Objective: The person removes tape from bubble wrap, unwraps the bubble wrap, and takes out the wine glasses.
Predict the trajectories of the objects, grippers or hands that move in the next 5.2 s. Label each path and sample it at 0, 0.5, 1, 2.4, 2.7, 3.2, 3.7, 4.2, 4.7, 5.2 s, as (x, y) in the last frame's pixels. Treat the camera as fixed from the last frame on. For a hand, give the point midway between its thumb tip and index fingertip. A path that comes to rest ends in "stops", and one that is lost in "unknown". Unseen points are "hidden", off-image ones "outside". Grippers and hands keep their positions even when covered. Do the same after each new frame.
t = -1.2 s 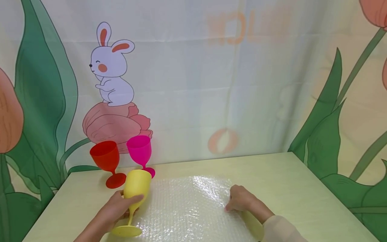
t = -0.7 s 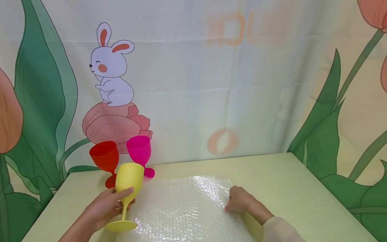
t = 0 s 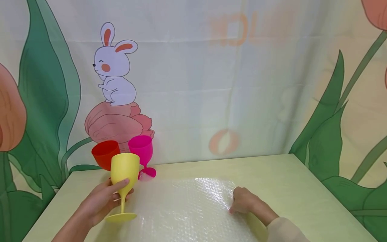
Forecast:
yellow plastic wine glass: (125, 180) (116, 173) (106, 173) (122, 176) stops
left hand: (131, 170) (123, 165) (110, 164) (126, 171) stops
right hand: (225, 199) (226, 199) (228, 200) (233, 201) stops

